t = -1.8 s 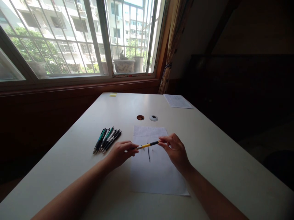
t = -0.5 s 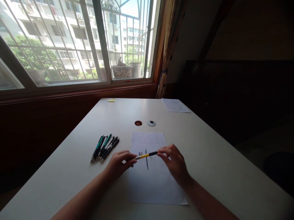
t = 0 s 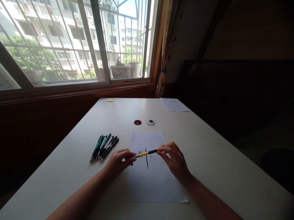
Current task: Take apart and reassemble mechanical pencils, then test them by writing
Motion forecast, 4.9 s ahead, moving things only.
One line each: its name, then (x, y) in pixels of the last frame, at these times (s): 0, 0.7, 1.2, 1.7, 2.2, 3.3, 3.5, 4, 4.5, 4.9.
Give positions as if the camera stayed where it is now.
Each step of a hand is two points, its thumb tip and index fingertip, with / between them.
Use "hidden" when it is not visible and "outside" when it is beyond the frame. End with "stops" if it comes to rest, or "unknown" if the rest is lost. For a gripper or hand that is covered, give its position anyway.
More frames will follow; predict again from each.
yellow mechanical pencil barrel: (144, 154) (145, 154) (144, 154) (144, 153) (144, 153) (142, 146) stops
black pencil grip sleeve: (153, 152) (153, 152) (153, 152) (152, 151) (153, 151) (158, 145) (158, 147) (157, 153) stops
left hand: (135, 161)/(138, 156) (135, 161)/(137, 156) (135, 160)/(137, 156) (133, 158)/(136, 154) (133, 158)/(136, 154) (131, 153)/(133, 150) stops
right hand: (160, 153)/(158, 150) (161, 152)/(159, 148) (160, 152)/(159, 146) (161, 151)/(156, 149) (159, 153)/(157, 150) (164, 147)/(163, 145) (164, 147)/(162, 146) (160, 152)/(157, 151) (159, 153)/(155, 148) (160, 153)/(155, 148)

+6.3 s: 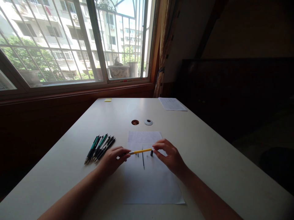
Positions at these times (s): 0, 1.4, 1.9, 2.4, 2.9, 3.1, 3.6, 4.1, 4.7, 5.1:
yellow mechanical pencil barrel: (140, 152) (142, 154) (141, 154) (142, 154) (141, 153) (141, 153) (141, 155) (147, 146) (164, 145) (161, 159)
right hand: (156, 151)/(153, 148) (155, 152)/(153, 147) (156, 152)/(153, 146) (155, 152)/(154, 146) (157, 150)/(155, 143) (157, 152)/(153, 147) (153, 158)/(151, 154) (161, 150)/(160, 147) (173, 153)/(170, 151) (169, 173)/(164, 168)

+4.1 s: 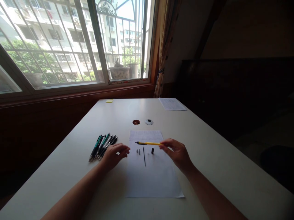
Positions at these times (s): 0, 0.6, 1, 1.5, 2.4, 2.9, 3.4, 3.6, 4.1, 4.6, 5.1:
yellow mechanical pencil barrel: (148, 144) (164, 143) (162, 156) stops
left hand: (128, 151)/(130, 151) (129, 154)/(133, 148) (130, 158)/(134, 150) (130, 159)/(134, 149) (130, 160)/(134, 149) (130, 161)/(134, 149) stops
right hand: (161, 147)/(161, 145) (173, 150)/(170, 148) (169, 169)/(165, 165) (171, 168)/(162, 163) (170, 166)/(163, 160) (172, 162)/(165, 156) (172, 161)/(166, 155) stops

